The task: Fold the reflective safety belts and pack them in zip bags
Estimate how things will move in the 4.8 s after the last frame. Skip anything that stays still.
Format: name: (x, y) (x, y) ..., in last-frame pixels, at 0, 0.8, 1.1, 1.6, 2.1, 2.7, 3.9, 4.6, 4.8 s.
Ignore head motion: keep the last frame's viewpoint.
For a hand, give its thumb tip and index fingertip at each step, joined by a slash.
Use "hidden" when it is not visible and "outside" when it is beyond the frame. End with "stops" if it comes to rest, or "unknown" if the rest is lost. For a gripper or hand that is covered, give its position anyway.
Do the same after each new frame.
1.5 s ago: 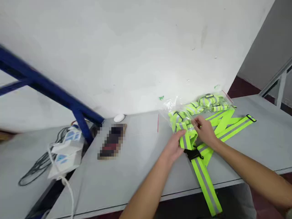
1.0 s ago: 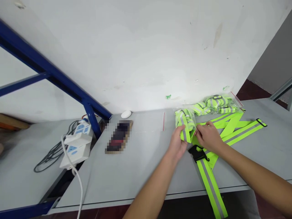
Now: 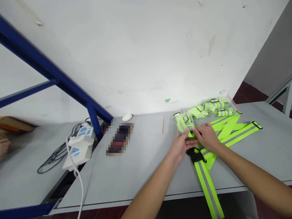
folded neon reflective belt: (185, 124) (186, 125) (184, 126) (185, 129) (179, 127) (186, 131) (186, 147) (183, 144) (183, 144)
clear zip bag: (185, 123) (186, 125) (184, 126) (186, 131) (181, 128) (187, 131) (185, 144) (183, 141) (183, 141)
left hand: (190, 129)/(191, 129) (191, 134)/(190, 140) (194, 138)/(194, 145) (183, 125)/(189, 126) (175, 123)/(184, 121) (179, 126)/(176, 125) (184, 125)/(186, 127) (174, 120)/(180, 124) (174, 121)/(180, 123)
right hand: (193, 129)/(198, 137) (192, 133)/(193, 124) (198, 128)/(204, 134) (198, 135)/(209, 142) (196, 123)/(187, 125) (196, 125)/(198, 126) (192, 126)/(194, 131) (195, 123)/(194, 127) (194, 124)/(192, 128)

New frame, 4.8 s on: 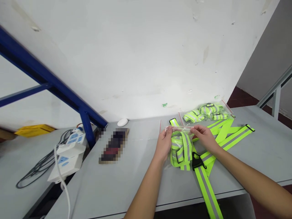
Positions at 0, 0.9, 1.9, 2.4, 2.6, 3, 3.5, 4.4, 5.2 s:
folded neon reflective belt: (181, 149) (180, 150) (160, 148) (161, 139) (162, 139) (161, 143) (161, 149) stops
clear zip bag: (181, 146) (180, 147) (160, 146) (160, 137) (162, 138) (161, 142) (160, 148) stops
left hand: (172, 126)/(177, 128) (167, 128)/(178, 125) (158, 140)/(159, 133) (146, 132)/(147, 132) (146, 132)/(148, 132) (147, 136)/(150, 136) (150, 139)/(153, 139) (154, 141)/(156, 140) (153, 138)/(158, 137)
right hand: (191, 129)/(190, 132) (190, 133)/(191, 136) (165, 133)/(164, 135) (169, 124)/(168, 125) (172, 126)/(171, 127) (172, 132)/(171, 128) (154, 138)/(157, 142) (158, 138)/(160, 142) (166, 138)/(171, 136)

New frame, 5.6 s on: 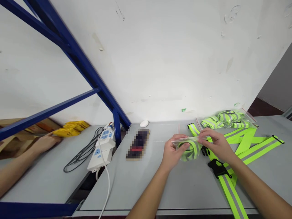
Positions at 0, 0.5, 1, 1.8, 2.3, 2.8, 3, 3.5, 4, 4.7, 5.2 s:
left hand: (189, 143)/(187, 139) (189, 143)/(189, 141) (189, 143)/(189, 141) (191, 145)/(189, 141) (191, 145)/(189, 142) (189, 143)/(189, 144) (193, 148)/(192, 143) (191, 145)/(192, 146) (189, 144)/(189, 143) (182, 142)/(181, 133) (183, 141)/(184, 140)
right hand: (199, 140)/(199, 141) (197, 142)/(198, 144) (194, 140)/(195, 144) (197, 142)/(196, 143) (194, 143)/(194, 145) (197, 145)/(196, 145) (194, 146)/(194, 145) (194, 147)/(194, 148) (196, 146)/(198, 147) (200, 140)/(202, 143) (199, 141)/(201, 144)

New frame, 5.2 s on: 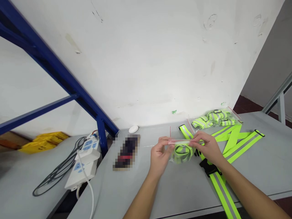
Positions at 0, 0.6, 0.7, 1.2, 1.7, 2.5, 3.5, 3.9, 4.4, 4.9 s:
folded neon reflective belt: (182, 153) (185, 149) (187, 144) (200, 115) (201, 118) (197, 119) stops
clear zip bag: (182, 151) (184, 146) (187, 140) (200, 114) (202, 117) (197, 119) stops
neon reflective belt with black buckle: (224, 151) (224, 151) (224, 151) (224, 151) (224, 151) (214, 145) (214, 143) stops
left hand: (173, 145)/(175, 144) (180, 148)/(165, 127) (183, 144)/(169, 126) (204, 122)/(201, 112) (209, 123)/(202, 113) (194, 138)/(189, 142) (193, 134)/(189, 138) (196, 135)/(191, 138) (192, 133)/(188, 137) (197, 136)/(193, 140)
right hand: (189, 143)/(192, 145) (190, 133)/(189, 137) (194, 125)/(192, 130) (208, 114)/(207, 114) (219, 154)/(212, 140) (202, 159)/(204, 153) (202, 145)/(207, 150) (203, 143)/(207, 148) stops

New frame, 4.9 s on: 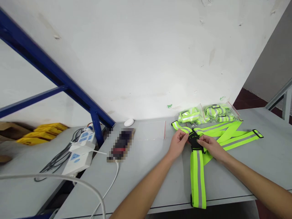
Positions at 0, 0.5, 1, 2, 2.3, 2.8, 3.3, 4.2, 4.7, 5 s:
folded neon reflective belt: (190, 116) (190, 116) (194, 113) (204, 110) (198, 115) stops
clear zip bag: (191, 116) (191, 116) (194, 113) (204, 110) (198, 115) stops
neon reflective belt with black buckle: (209, 139) (206, 145) (204, 142) (204, 142) (208, 141) (209, 146) (212, 147) (222, 153) (221, 155) (219, 152)
zip bag packed with reflective belt: (219, 113) (219, 113) (215, 113) (225, 110) (225, 113) stops
left hand: (189, 133)/(185, 137) (186, 136)/(182, 139) (198, 118)/(197, 108) (206, 116)/(206, 108) (180, 132)/(182, 134) (190, 139)/(188, 131) (189, 142)/(197, 139) (181, 142)/(182, 145) (198, 163)/(199, 160) (200, 166)/(196, 161)
right hand: (197, 139)/(202, 144) (202, 133)/(201, 136) (223, 112)/(219, 106) (218, 123)/(218, 110) (207, 174)/(188, 166) (201, 195)/(182, 186) outside/(181, 191) (186, 145)/(186, 140) (191, 145)/(190, 136) (180, 127)/(182, 124)

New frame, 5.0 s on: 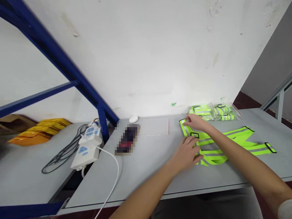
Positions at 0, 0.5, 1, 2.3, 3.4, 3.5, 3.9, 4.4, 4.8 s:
neon reflective belt with black buckle: (219, 146) (217, 145) (216, 140) (210, 140) (202, 136) (199, 133) (199, 144) (198, 149) (201, 149)
left hand: (203, 157)/(199, 153) (200, 154)/(196, 144) (185, 140)/(190, 142) (190, 156)/(195, 146) (195, 145)/(199, 134) (191, 139)/(195, 130) (195, 128)/(194, 122) (210, 134)/(219, 126) (225, 133)/(222, 123)
right hand: (183, 123)/(185, 121) (180, 118)/(181, 116) (196, 143)/(186, 139) (202, 161)/(201, 153) (214, 113)/(209, 115) (216, 115)/(212, 118) (225, 127)/(225, 132) (224, 129)/(219, 135) (225, 133)/(220, 131)

